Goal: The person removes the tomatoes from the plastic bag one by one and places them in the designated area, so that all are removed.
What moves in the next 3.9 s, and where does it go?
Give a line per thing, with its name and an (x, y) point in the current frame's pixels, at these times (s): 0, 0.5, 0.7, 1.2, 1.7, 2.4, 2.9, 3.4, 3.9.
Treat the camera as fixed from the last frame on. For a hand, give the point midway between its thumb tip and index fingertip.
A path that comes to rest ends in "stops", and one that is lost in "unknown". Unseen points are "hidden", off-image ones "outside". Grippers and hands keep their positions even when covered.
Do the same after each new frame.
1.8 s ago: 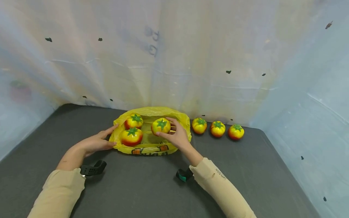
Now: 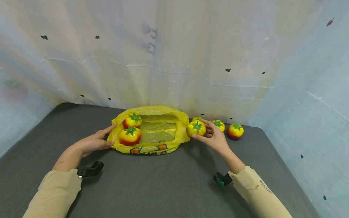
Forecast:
yellow-red tomato: (196, 130) (199, 135) (199, 137) (198, 140) stops
right hand: (195, 128) (198, 134) (198, 136) (198, 139) (199, 138) (196, 126) (187, 122) (177, 123) (163, 126)

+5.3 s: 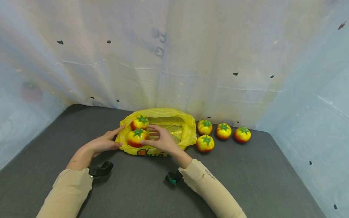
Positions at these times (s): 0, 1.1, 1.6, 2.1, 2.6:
yellow-red tomato: (137, 137) (137, 138) (139, 137) (145, 136) (154, 137)
right hand: (141, 134) (135, 136) (137, 136) (144, 135) (153, 136)

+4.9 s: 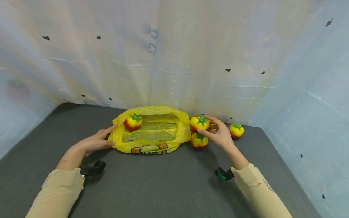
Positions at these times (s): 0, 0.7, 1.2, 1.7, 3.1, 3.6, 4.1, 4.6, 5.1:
yellow-red tomato: (200, 125) (212, 127) (217, 129) (220, 134) (219, 142) stops
right hand: (199, 124) (212, 125) (217, 128) (219, 133) (219, 141) (224, 135) (225, 129) (220, 124) (211, 120)

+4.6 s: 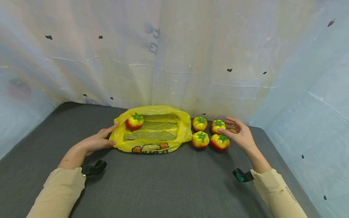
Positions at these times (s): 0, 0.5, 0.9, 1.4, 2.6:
right hand: (221, 123) (212, 120) (203, 118) (192, 118) (165, 120)

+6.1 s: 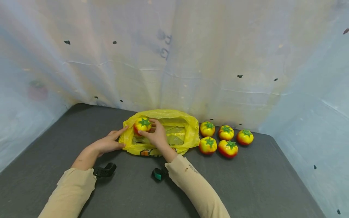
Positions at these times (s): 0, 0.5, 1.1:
yellow-red tomato: (142, 126) (146, 127) (154, 129)
right hand: (141, 125) (145, 127) (152, 129)

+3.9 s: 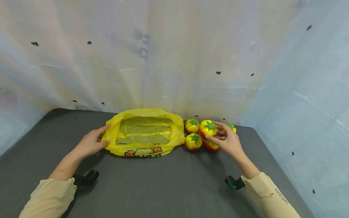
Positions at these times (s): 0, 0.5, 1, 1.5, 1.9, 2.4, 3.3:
yellow-red tomato: (208, 129) (222, 130) (229, 133) (231, 141) stops
left hand: (106, 134) (106, 134) (106, 134) (105, 134) (105, 134) (105, 135) (99, 130)
right hand: (208, 130) (222, 129) (231, 133) (232, 141) (233, 144) (232, 143) (231, 134)

